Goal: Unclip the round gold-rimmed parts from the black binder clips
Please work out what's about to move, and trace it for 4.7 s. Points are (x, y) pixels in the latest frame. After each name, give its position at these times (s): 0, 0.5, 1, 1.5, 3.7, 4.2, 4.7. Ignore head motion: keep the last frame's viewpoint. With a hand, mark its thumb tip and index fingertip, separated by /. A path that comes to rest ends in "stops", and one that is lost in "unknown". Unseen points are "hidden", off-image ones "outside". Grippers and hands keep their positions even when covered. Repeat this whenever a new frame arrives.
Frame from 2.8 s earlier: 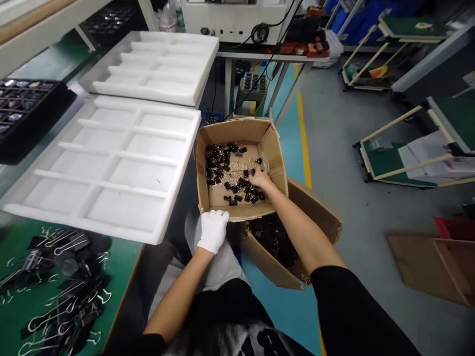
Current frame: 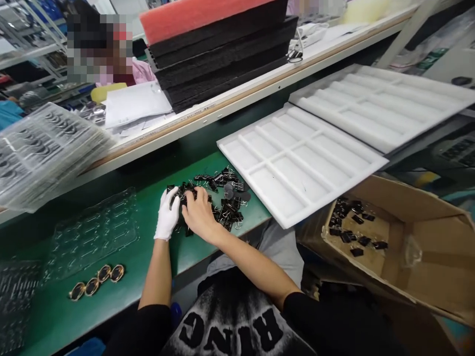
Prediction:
open cardboard box: (393, 247) (393, 247) (391, 234) (385, 239) stops
bunch of black binder clips: (184, 198) (195, 193) hidden hidden hidden hidden hidden
bunch of black binder clips: (345, 218) (345, 218) (345, 218) (345, 218) (360, 213) (456, 200) (280, 157)
left hand: (177, 197)/(179, 190) (177, 197)/(172, 182) unknown
right hand: (185, 205)/(185, 194) (273, 207)/(269, 195) (346, 270)/(334, 261) (343, 235)/(368, 228) (366, 201)/(364, 206) (455, 193)/(441, 198) (282, 161)/(277, 162)

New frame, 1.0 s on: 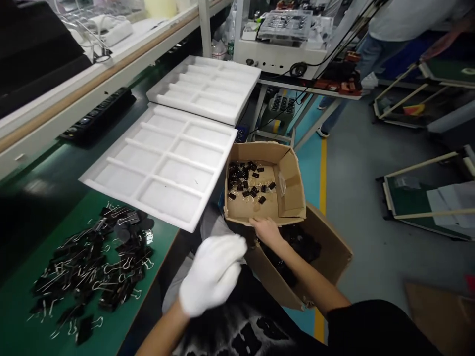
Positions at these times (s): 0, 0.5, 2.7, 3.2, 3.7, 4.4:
bunch of black binder clips: (240, 178) (240, 178) (249, 176) (266, 153) (89, 209) (51, 295)
right hand: (256, 228)/(249, 224) (250, 197)/(260, 182) (249, 165)/(250, 169) (264, 148)/(264, 152) (84, 219)/(92, 216) (56, 290)/(55, 271)

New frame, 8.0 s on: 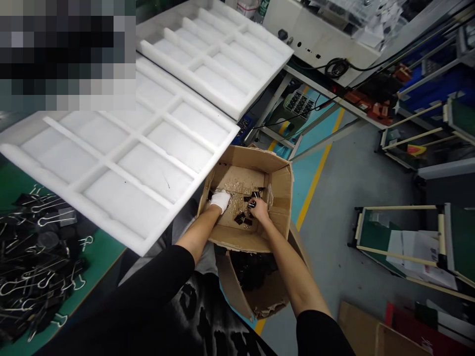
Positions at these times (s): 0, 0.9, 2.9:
small bunch of black binder clips: (253, 203) (72, 258) hidden
small bunch of black binder clips: (217, 196) outside hidden
left hand: (232, 201)/(228, 196) outside (236, 211)/(234, 203)
right hand: (246, 203)/(249, 201) (108, 244)/(78, 242) unknown

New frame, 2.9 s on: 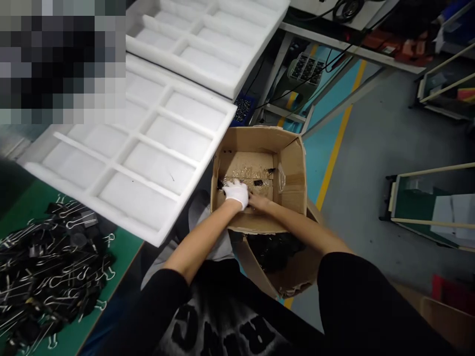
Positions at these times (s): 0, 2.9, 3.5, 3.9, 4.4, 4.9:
few black binder clips: (229, 186) (95, 214) outside hidden hidden hidden
cluster of black binder clips: hidden hidden (260, 184) (248, 158) (165, 139) (72, 176)
left hand: (245, 196)/(243, 189) (105, 212)/(98, 210) outside (26, 309)/outside outside outside

